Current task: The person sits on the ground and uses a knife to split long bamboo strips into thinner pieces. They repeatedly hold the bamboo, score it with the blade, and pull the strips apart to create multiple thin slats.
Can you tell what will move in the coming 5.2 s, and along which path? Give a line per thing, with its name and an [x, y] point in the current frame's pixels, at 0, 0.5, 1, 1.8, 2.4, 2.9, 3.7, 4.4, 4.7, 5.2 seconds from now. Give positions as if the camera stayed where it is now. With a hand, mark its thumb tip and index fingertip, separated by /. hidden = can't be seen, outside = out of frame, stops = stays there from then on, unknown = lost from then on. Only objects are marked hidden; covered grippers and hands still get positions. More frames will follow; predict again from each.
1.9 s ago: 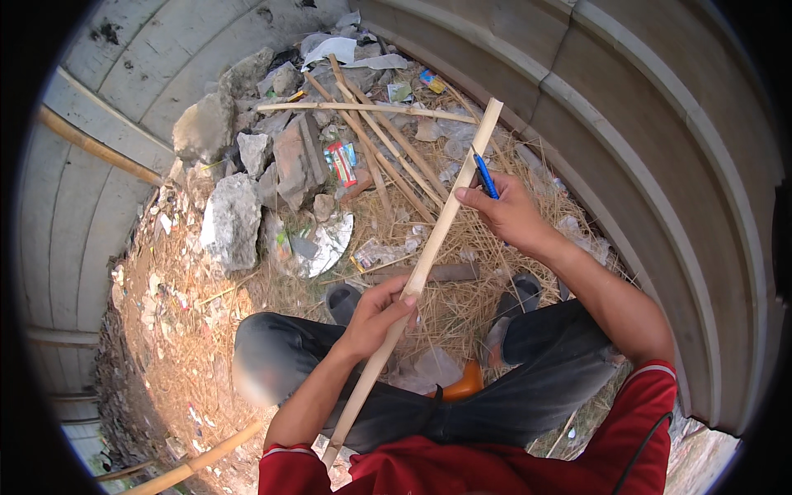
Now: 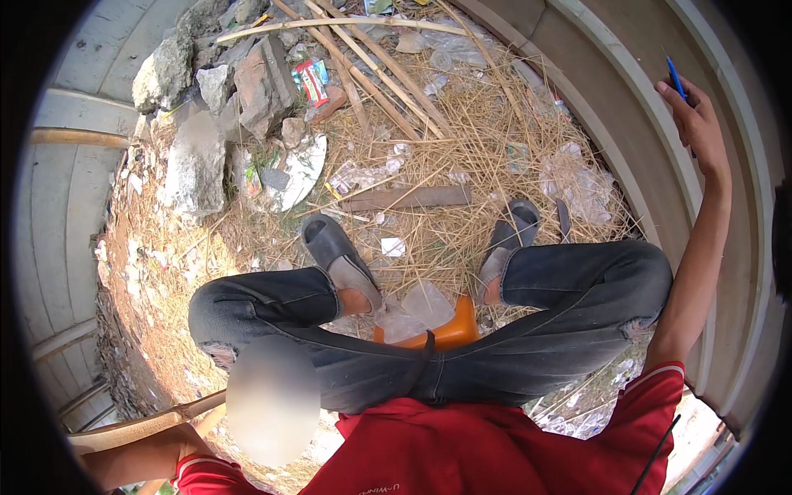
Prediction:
long flat bamboo strip: hidden hidden [151, 58] outside outside outside outside outside outside outside
long knife with wooden handle: hidden hidden hidden hidden [428, 165] [404, 178] [523, 207] [473, 202] [739, 150] [479, 121]
right hand: [660, 84]/[659, 88] [582, 266]/[576, 271] [570, 277]/[568, 283] [659, 298]/[660, 300] [498, 352]/[554, 222] [491, 370]/[532, 246] [593, 345]/[560, 218] [535, 285]/[505, 216] [576, 353]/[671, 195] [496, 264]/[475, 186]

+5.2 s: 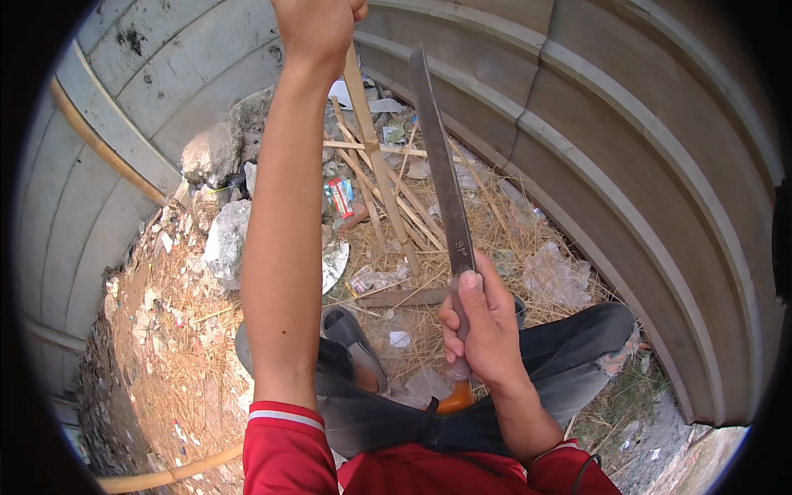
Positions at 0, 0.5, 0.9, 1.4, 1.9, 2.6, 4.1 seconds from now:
long flat bamboo strip: [366, 126] [365, 130] [363, 123] [387, 126] [392, 122] [372, 125] [334, 135]
long knife with wooden handle: [453, 213] [429, 282] [492, 201] [455, 238] [428, 297] [435, 303] [418, 262]
right hand: [463, 278]/[455, 252] [442, 312]/[430, 310] [450, 285]/[452, 257] [464, 260]/[441, 269] [426, 309]/[422, 319] [433, 315]/[438, 317] [415, 284]/[417, 295]

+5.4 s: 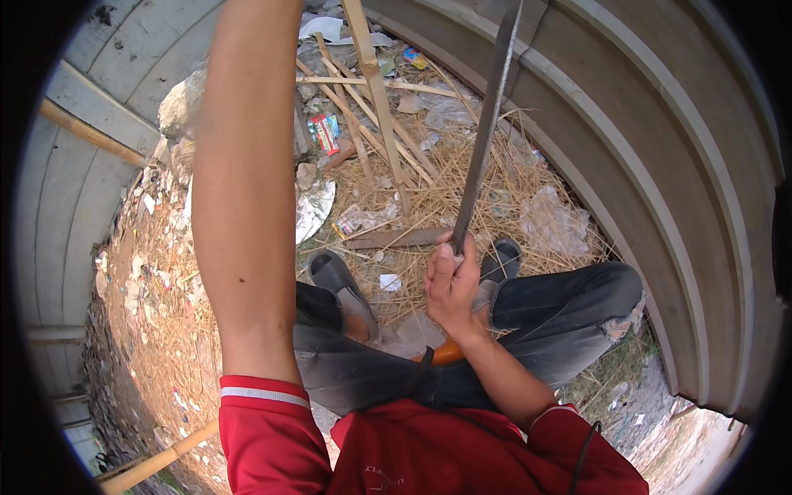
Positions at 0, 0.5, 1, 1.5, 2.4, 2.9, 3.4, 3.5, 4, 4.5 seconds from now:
long flat bamboo strip: [365, 52] [326, 52] [347, 74] [364, 92] [307, 90] [279, 96] [300, 92] [284, 90] [262, 80] [268, 88]
long knife with wooden handle: [476, 171] [447, 190] [420, 253] [427, 208] [422, 232] [415, 264] [420, 250] [418, 229] [416, 254] [479, 104]
right hand: [438, 244]/[431, 246] [447, 224]/[444, 232] [424, 265]/[423, 277] [419, 255]/[417, 261] [414, 264]/[422, 266] [411, 277]/[413, 290] [416, 270]/[423, 275] [413, 266]/[421, 267] [417, 268]/[416, 282] [481, 202]/[457, 153]

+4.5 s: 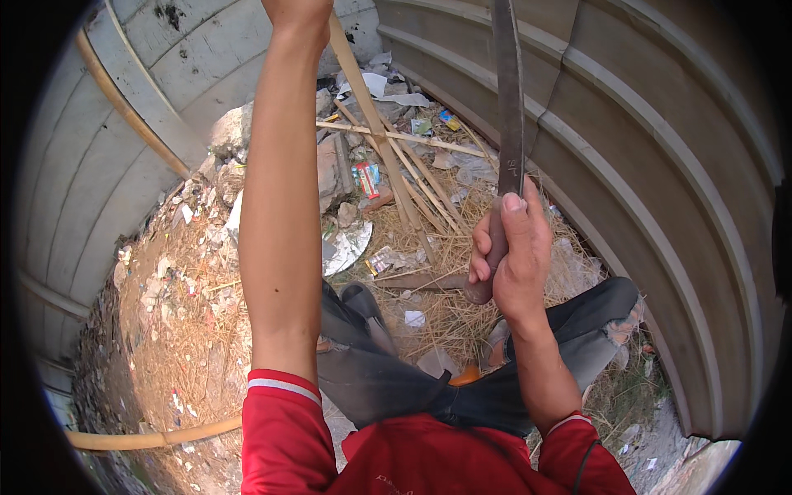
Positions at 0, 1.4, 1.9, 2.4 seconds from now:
long flat bamboo strip: [370, 114] [411, 114] [390, 117] [423, 137]
long knife with wooden handle: [511, 142] [522, 192] [535, 206] [641, 197]
right hand: [511, 203]/[495, 179] [512, 275]/[507, 233] [529, 267]/[517, 241] [628, 264]/[599, 205]

